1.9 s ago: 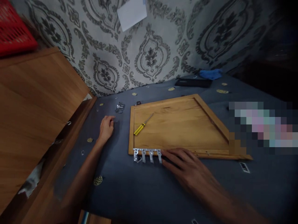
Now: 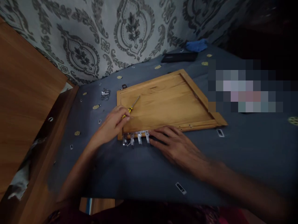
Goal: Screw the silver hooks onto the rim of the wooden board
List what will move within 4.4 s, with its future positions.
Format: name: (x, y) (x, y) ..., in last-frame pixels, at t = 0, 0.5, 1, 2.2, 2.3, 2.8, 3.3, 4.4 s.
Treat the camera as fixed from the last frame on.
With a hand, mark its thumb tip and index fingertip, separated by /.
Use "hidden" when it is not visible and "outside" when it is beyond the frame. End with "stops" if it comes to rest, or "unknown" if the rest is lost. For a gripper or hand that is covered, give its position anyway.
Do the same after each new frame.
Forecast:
left hand: (128, 116)/(129, 119) (145, 129)/(141, 134) (146, 128)/(143, 133) (150, 138)/(146, 128) (152, 146)/(147, 130) (152, 146)/(146, 134) stops
right hand: (157, 142)/(149, 141) (155, 143)/(148, 140) (155, 144)/(148, 140) (155, 144)/(148, 140) (155, 145)/(148, 141) (154, 144)/(149, 141) (155, 144)/(149, 142) (137, 115)/(128, 110)

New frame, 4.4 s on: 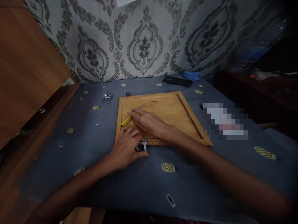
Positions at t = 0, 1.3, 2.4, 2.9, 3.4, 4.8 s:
yellow and black screwdriver: (128, 119) (155, 123) (153, 124) (153, 125) (152, 127) (150, 126)
right hand: (137, 122)/(129, 116) (148, 130)/(149, 126) (146, 133)/(149, 130) (148, 132)/(147, 124) (146, 135)/(149, 131) (144, 134)/(146, 128)

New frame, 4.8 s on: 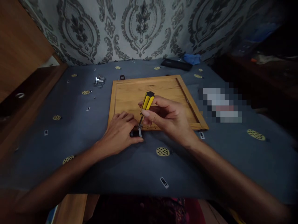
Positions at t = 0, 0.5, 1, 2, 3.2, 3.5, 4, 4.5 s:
yellow and black screwdriver: (146, 107) (140, 105) (155, 101) (150, 106) (150, 109) (155, 106) (152, 107) (149, 110)
right hand: (139, 114)/(141, 109) (135, 109)/(137, 108) (141, 106)/(150, 101) (138, 113)/(148, 110) (141, 113)/(146, 111) (143, 107)/(152, 110) (141, 111)/(150, 112) (140, 116)/(149, 109)

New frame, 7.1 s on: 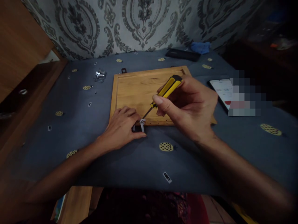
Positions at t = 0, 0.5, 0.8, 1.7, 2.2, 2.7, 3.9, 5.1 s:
yellow and black screwdriver: (163, 95) (156, 100) (152, 100) (163, 93) (156, 97) (151, 99) (156, 98) (149, 102)
right hand: (147, 103)/(163, 103) (142, 109)/(156, 105) (145, 109)/(147, 106) (146, 103)/(160, 101) (143, 104)/(157, 104) (142, 110)/(150, 108) (142, 106)/(157, 105) (142, 114)/(146, 110)

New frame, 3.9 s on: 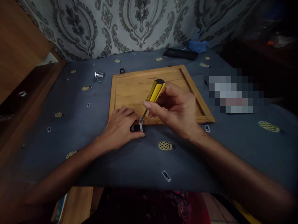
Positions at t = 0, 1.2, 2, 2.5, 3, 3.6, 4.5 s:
yellow and black screwdriver: (153, 97) (147, 102) (151, 100) (152, 100) (152, 102) (152, 102) (137, 97)
right hand: (139, 106)/(154, 105) (139, 113)/(144, 110) (138, 111)/(151, 107) (139, 110)/(145, 108) (137, 112)/(148, 112) (137, 111)/(150, 113) (130, 105)/(141, 106)

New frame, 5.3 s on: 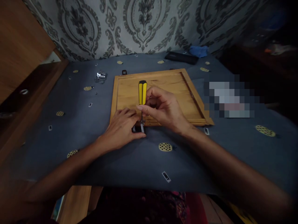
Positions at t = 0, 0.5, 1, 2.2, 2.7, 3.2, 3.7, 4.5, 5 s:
yellow and black screwdriver: (142, 99) (155, 96) (153, 99) hidden (143, 102) (154, 100) (152, 102) (152, 104) (156, 101)
right hand: (134, 111)/(148, 104) (143, 108)/(157, 103) (141, 110)/(152, 106) unknown

